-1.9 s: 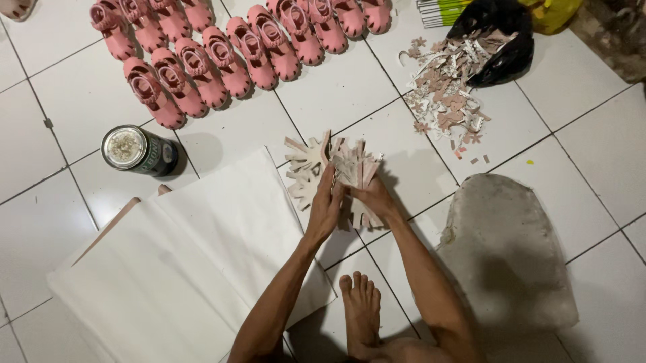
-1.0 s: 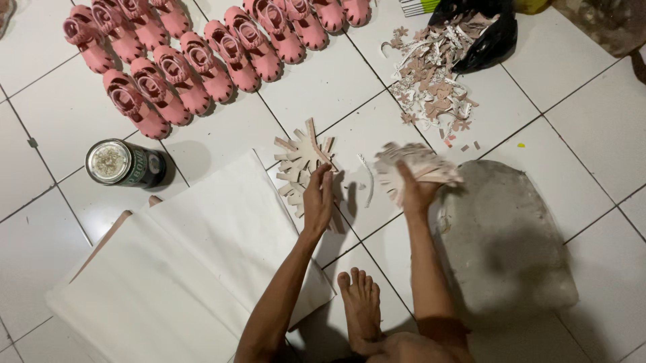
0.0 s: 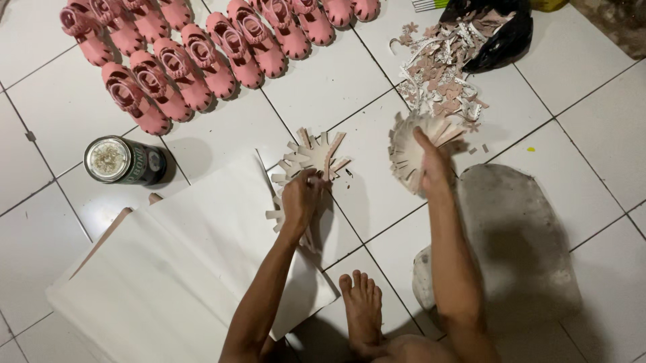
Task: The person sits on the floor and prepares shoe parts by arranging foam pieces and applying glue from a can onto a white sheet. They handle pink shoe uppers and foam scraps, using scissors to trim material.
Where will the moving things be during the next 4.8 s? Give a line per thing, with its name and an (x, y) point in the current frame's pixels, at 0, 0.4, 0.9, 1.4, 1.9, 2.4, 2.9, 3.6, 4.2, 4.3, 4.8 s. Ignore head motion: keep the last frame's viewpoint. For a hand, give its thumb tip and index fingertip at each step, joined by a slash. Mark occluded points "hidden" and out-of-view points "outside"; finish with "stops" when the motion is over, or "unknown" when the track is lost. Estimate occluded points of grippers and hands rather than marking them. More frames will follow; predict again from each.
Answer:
stack of notched cream and pink shoe uppers: (418, 146) (335, 150) (350, 145) (359, 147) (358, 145) (349, 142) (321, 199) (339, 192) (359, 178) (353, 179) (366, 172)
left hand: (318, 182)/(313, 170) (308, 167)/(308, 158) (313, 151)/(301, 135) (329, 152)/(334, 150) (304, 145)/(293, 135) (318, 135)/(315, 129) (304, 176)/(302, 161) (310, 170)/(309, 163) (310, 180)/(302, 167) (308, 179)/(307, 168) (296, 173)/(283, 162)
right hand: (415, 127)/(441, 141) (321, 140)/(351, 136) (340, 138)/(342, 136) (353, 141)/(364, 151) (350, 152)/(357, 154) (342, 145)/(348, 124) (310, 222)/(322, 182) (337, 207)/(356, 184) (352, 172)/(351, 162) (345, 173)/(344, 165) (366, 168)/(362, 156)

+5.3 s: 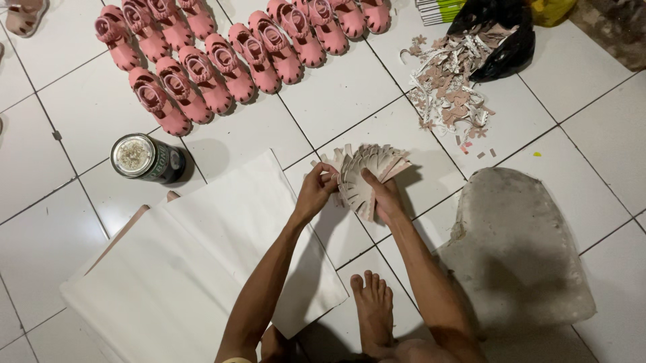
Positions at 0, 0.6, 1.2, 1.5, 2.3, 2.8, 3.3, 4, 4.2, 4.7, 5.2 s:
stack of notched cream and pink shoe uppers: (367, 175) (357, 169) (367, 172) (368, 168) (362, 169) (301, 123) (308, 115) stops
left hand: (337, 174)/(335, 174) (328, 175)/(323, 173) (327, 170)/(341, 166) (321, 167)/(336, 167) (353, 181)/(345, 171) (299, 124)/(291, 131) (282, 129)/(265, 136) (438, 220)/(445, 189) (445, 221)/(455, 195) (470, 226)/(478, 203) (498, 190)/(498, 159)
right hand: (365, 173)/(367, 161) (348, 161)/(363, 147) (363, 174)/(365, 162) (369, 164)/(376, 149) (357, 169)/(362, 154) (350, 203)/(369, 167) (369, 215)/(376, 194) (430, 222)/(437, 196) (430, 222)/(438, 196) (468, 220)/(475, 209) (510, 193)/(558, 188)

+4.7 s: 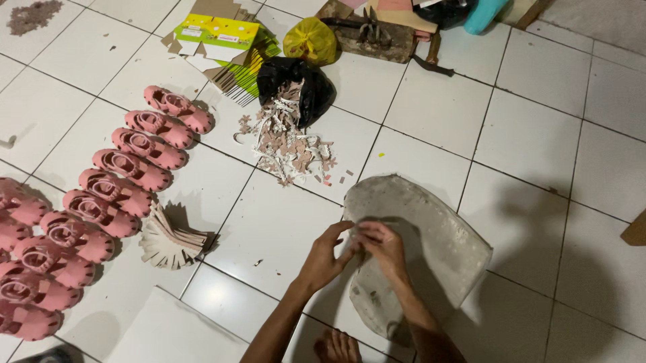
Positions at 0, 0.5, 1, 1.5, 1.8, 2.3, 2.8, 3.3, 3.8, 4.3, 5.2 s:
large metal scissors: (370, 28) (370, 28) (370, 28) (370, 28) (377, 38) (358, 135) (296, 201) (206, 262) (187, 269) (83, 356) outside
left hand: (353, 249)/(349, 225) (374, 194)/(359, 171) (364, 161)/(351, 146) (364, 163)/(351, 152) (364, 160)/(353, 149) (360, 164)/(359, 157) (259, 191)/(274, 182) (139, 262)/(176, 259) (137, 215)/(189, 230) (38, 212)/(128, 228) (80, 249)/(107, 242)
right hand: (360, 237)/(361, 223) (382, 193)/(409, 169) (406, 164)/(421, 156) (378, 60)/(398, 40) (378, 68)/(398, 53) (352, 163)/(334, 136) (303, 213)/(271, 192) (212, 284)/(202, 274) (184, 289)/(172, 220) (126, 315)/(127, 255) (93, 340)/(106, 284)

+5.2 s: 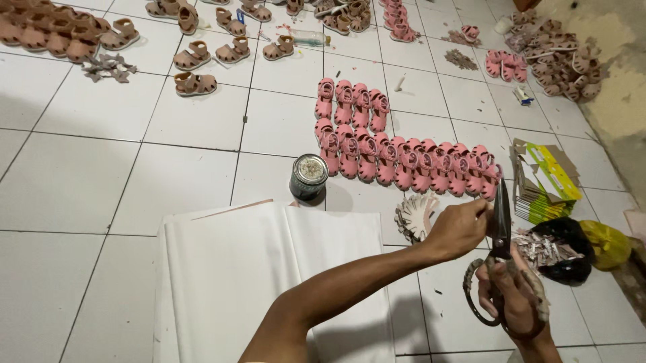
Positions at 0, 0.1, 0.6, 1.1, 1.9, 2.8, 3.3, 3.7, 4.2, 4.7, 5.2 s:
large metal scissors: (502, 254) (499, 259) (541, 263) (522, 266) (442, 328) (431, 317) stops
large white sheet with pink backing: (271, 284) (271, 284) (271, 284) (271, 284) (271, 284) (271, 284) (283, 284) (282, 281) (217, 318) (246, 296) (255, 288)
left hand: (489, 211)/(485, 218) (489, 212)/(489, 218) (509, 224)/(493, 239) (507, 230)/(511, 235) (340, 256)/(343, 250) (344, 312)/(342, 274) (229, 292)/(207, 264) (174, 297)/(147, 305) outside (149, 296)/(105, 282) (217, 240)/(201, 234)
right hand: (499, 261)/(489, 239) (496, 266)/(486, 248) (524, 263)/(515, 239) (498, 272)/(514, 236) (431, 334)/(449, 327) (366, 279)/(403, 271) (391, 249)/(401, 242) (328, 276)/(358, 253) (298, 299)/(319, 270) (339, 245)/(362, 230) (309, 213)/(335, 192)

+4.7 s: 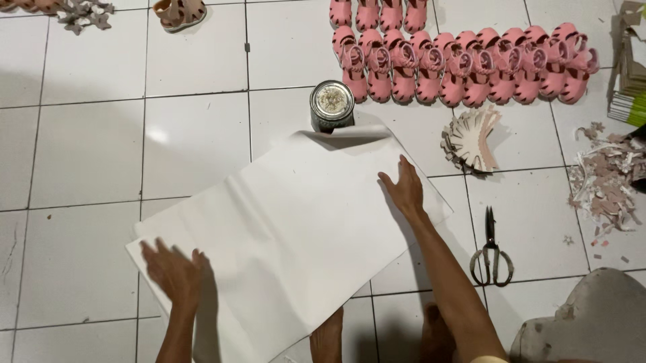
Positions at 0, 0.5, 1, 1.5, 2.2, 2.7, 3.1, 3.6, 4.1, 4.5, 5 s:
green glue can: (332, 106) (332, 106) (332, 106) (332, 106) (394, 141) (463, 203) stops
large white sheet with pink backing: (288, 237) (292, 223) (273, 238) (273, 237) (266, 236) (275, 226) (271, 231) (276, 218) (279, 209) (273, 207) (277, 202)
left hand: (196, 248)/(153, 240) (247, 187)/(230, 183) (213, 216)/(195, 211) (212, 210)/(192, 204) (209, 208)/(204, 210) (218, 186)/(212, 186) (232, 195)/(221, 192) (231, 185)/(222, 185) (242, 158)/(233, 160) (324, 274)/(315, 240) (277, 314)/(286, 275)
right hand: (378, 177)/(404, 156) (339, 146)/(367, 116) (381, 206)/(389, 190) (356, 124)/(360, 117) (380, 149)/(423, 112) (451, 206)/(508, 194) (390, 196)/(432, 174) (413, 159)/(423, 149) (383, 214)/(388, 205) (388, 225)/(388, 218) (354, 232)/(374, 212)

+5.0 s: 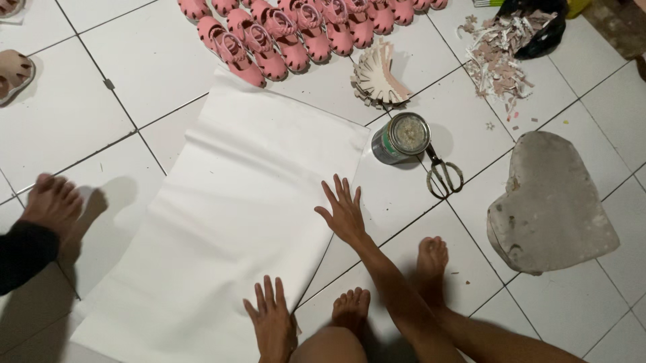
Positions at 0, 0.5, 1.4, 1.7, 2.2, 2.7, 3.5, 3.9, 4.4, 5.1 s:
large white sheet with pink backing: (227, 222) (237, 228) (231, 219) (235, 220) (236, 217) (237, 213) (246, 220) (265, 209) (238, 234) (240, 238)
left hand: (285, 322)/(274, 283) (280, 279)/(252, 265) (179, 344)/outside (171, 316)/(184, 334) (143, 329)/(129, 347) (165, 293)/(156, 300) (177, 265)/(200, 251) (259, 238)/(251, 241) (200, 309)/(180, 311) (256, 267)/(236, 251)
right hand: (315, 210)/(324, 182) (322, 190)/(338, 167) (266, 280)/(249, 255) (274, 259)/(265, 233) (313, 161)/(324, 123) (321, 158)/(336, 150) (310, 157)/(316, 145) (305, 165)/(313, 152) (327, 144)/(334, 137) (298, 186)/(304, 154)

